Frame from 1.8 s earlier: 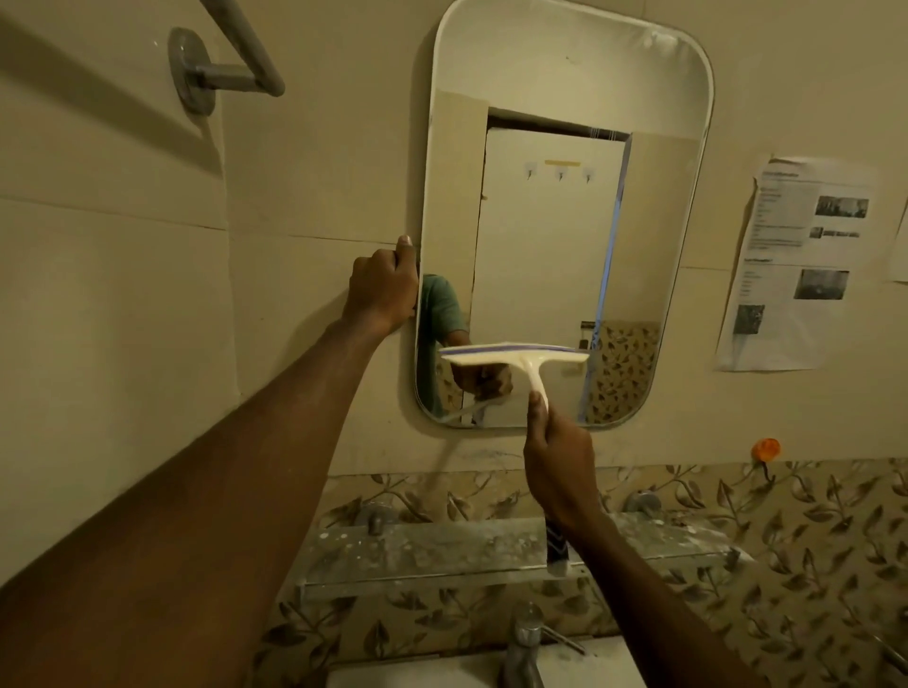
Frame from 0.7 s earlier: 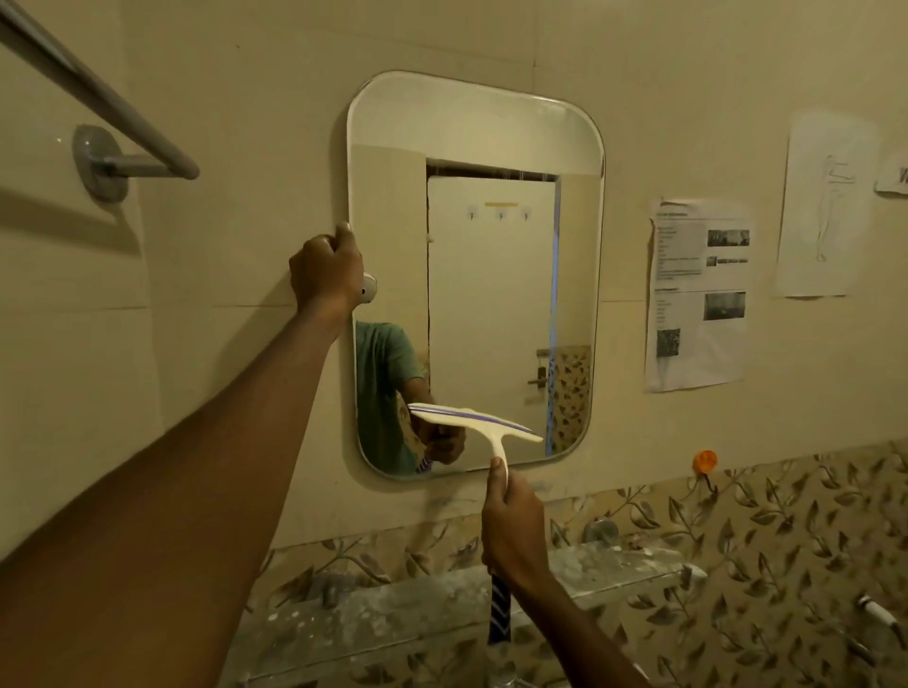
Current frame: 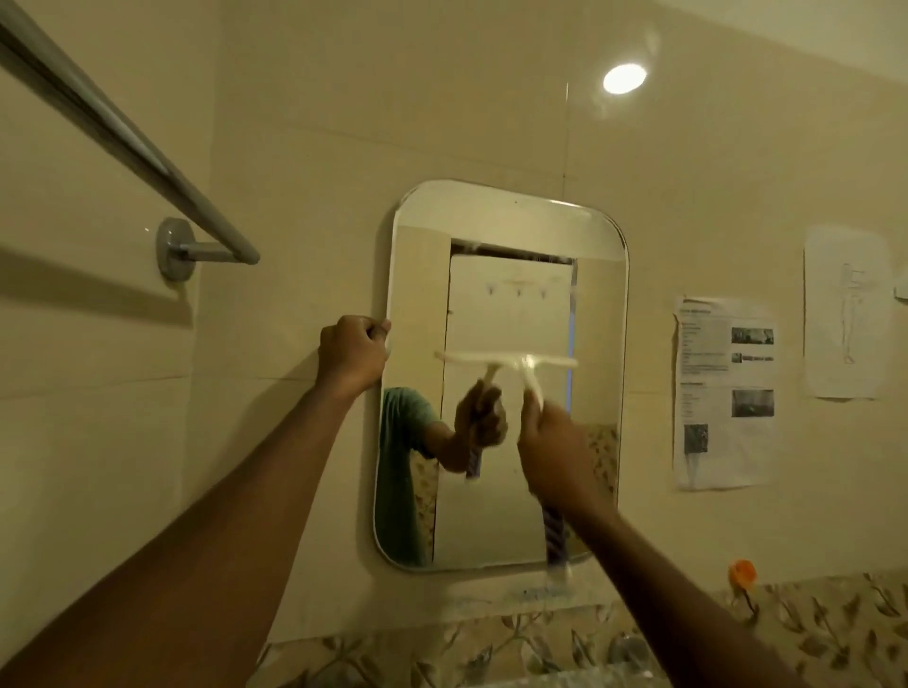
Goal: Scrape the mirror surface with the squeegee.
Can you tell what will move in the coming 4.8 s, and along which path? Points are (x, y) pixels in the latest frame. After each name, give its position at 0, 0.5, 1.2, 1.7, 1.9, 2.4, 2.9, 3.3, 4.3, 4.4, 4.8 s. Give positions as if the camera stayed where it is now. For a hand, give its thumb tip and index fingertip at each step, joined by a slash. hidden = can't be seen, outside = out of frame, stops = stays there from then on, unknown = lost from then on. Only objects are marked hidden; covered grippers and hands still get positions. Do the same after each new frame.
white squeegee with blue striped handle: (533, 392) (504, 294) (544, 234) (619, 282) (588, 209) (637, 302) (646, 338) (626, 244) (516, 318) (516, 324) (489, 233)
left hand: (385, 315)/(384, 327) (387, 317)/(383, 338) (391, 232)/(398, 257) (392, 231)/(395, 256) (393, 231)/(395, 261) (394, 231)/(396, 260) (392, 233)/(393, 266) (393, 233)/(392, 266) (370, 210)/(396, 254) (365, 210)/(397, 255) (345, 204)/(401, 259)
right hand: (526, 392)/(515, 428) (497, 297)/(507, 331) (567, 227)/(568, 231) (631, 270)/(633, 316) (594, 206)/(595, 242) (629, 299)/(628, 336) (641, 332)/(634, 380) (637, 233)/(616, 252) (508, 316)/(499, 347) (514, 314)/(504, 349) (484, 222)/(476, 263)

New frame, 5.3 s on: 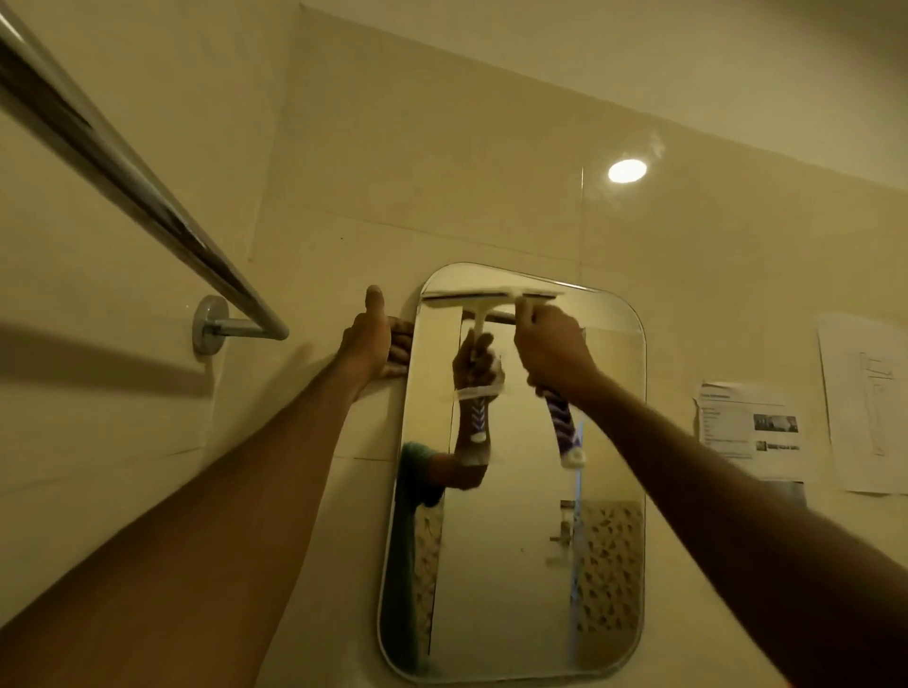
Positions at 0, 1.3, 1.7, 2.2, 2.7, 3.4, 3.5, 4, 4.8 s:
white squeegee with blue striped handle: (524, 312) (578, 317) (576, 452) (625, 496) (643, 464) (569, 504) (563, 557) (489, 478) (507, 495)
left hand: (377, 289)/(420, 336) (404, 321)/(408, 363) (403, 326)/(405, 365) (401, 349)/(403, 380) (397, 353)/(401, 381) (394, 358)/(405, 389) (395, 359)/(405, 392) (387, 339)/(410, 383) (394, 335)/(413, 385)
right hand: (521, 293)/(514, 335) (573, 302)/(562, 337) (573, 449)/(565, 490) (622, 504)/(612, 543) (636, 472)/(622, 507) (564, 513)/(549, 550) (559, 563)/(545, 605) (478, 491)/(464, 515) (501, 495)/(489, 543)

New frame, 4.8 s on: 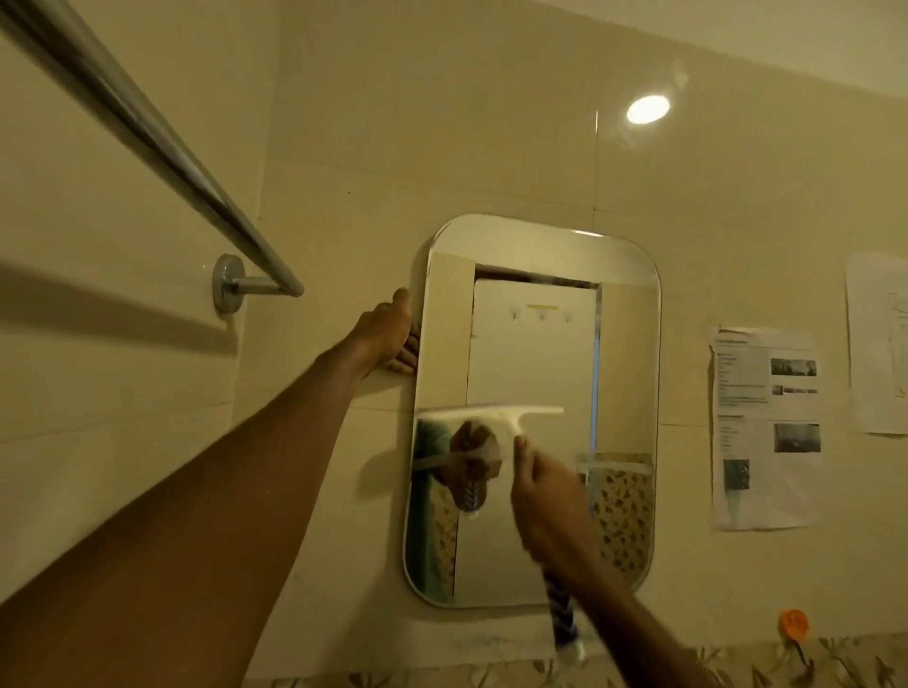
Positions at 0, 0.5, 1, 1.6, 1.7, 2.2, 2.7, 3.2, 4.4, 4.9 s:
white squeegee with blue striped handle: (519, 438) (561, 352) (552, 382) (544, 411) (527, 438) (502, 463) (571, 454) (606, 509) (634, 565) (580, 604)
left hand: (405, 291)/(426, 340) (408, 303)/(421, 337) (406, 327)/(420, 349) (404, 380)/(414, 405) (395, 373)/(412, 404) (391, 374)/(412, 406) (402, 401)/(413, 433) (400, 404)/(412, 436) (405, 408)/(418, 441) (404, 411)/(418, 443)
right hand: (513, 439)/(503, 482) (561, 353)/(544, 392) (550, 383)/(537, 421) (543, 410)/(530, 448) (521, 440)/(508, 473) (497, 467)/(481, 502) (568, 455)/(560, 500) (603, 514)/(596, 562) (632, 564)/(626, 621) (580, 610)/(573, 670)

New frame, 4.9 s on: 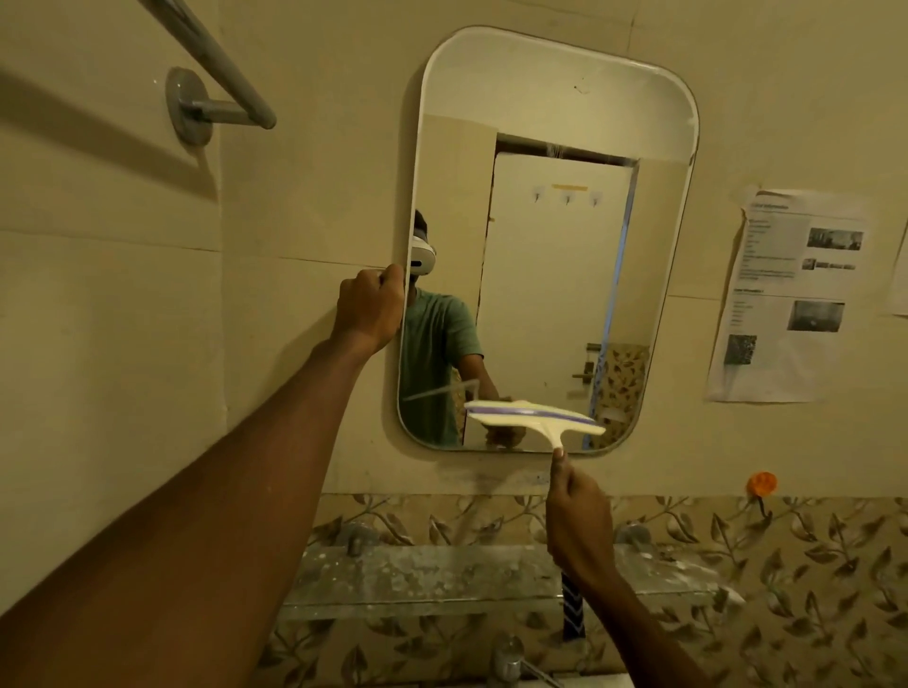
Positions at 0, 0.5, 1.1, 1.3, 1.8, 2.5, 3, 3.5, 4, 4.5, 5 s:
white squeegee with blue striped handle: (558, 448) (533, 455) (494, 453) (490, 382) (571, 404) (639, 384) (651, 413) (521, 485) (489, 488) (510, 473) (448, 501)
left hand: (393, 263)/(410, 298) (393, 265)/(411, 294) (392, 263)/(410, 300) (387, 264)/(405, 291) (391, 287)/(405, 321) (392, 295)/(402, 326) (391, 298)/(402, 327) (391, 293)/(404, 326) (387, 293)/(404, 321) (389, 290)/(404, 324) (379, 301)/(402, 321)
right hand: (557, 453)/(544, 498) (533, 462)/(518, 507) (493, 457)/(475, 498) (488, 392)/(468, 433) (569, 408)/(551, 451) (640, 384)/(608, 419) (661, 407)/(620, 435) (523, 488)/(488, 505) (490, 491)/(452, 523) (511, 475)/(474, 492) (448, 502)/(414, 538)

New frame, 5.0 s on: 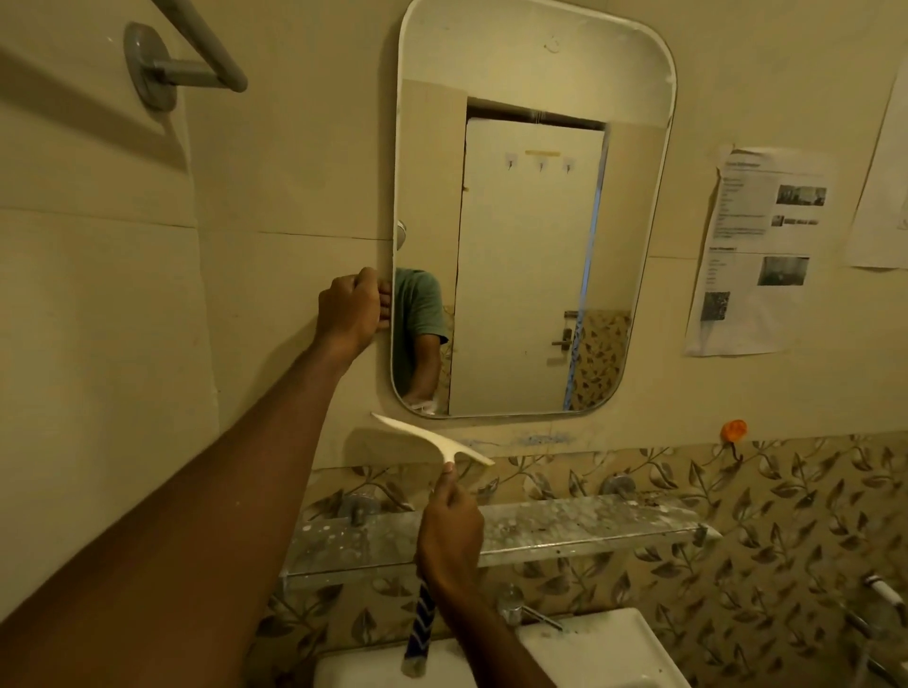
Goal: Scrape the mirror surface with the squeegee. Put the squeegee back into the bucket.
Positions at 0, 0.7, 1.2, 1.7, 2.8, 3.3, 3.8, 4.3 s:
white squeegee with blue striped handle: (448, 465) (528, 452) (497, 433) (517, 428) (610, 453) (876, 548) outside outside
left hand: (368, 273)/(392, 292) (385, 349)/(385, 345) (380, 342)/(397, 359) (389, 344)/(391, 350) (522, 404)/(506, 390) (782, 537)/(751, 499) (888, 676)/(837, 638) outside
right hand: (448, 466)/(418, 503) (527, 458)/(518, 491) (495, 442)/(491, 467) (517, 434)/(505, 467) (615, 459)/(598, 490) (882, 553)/(881, 595) outside outside

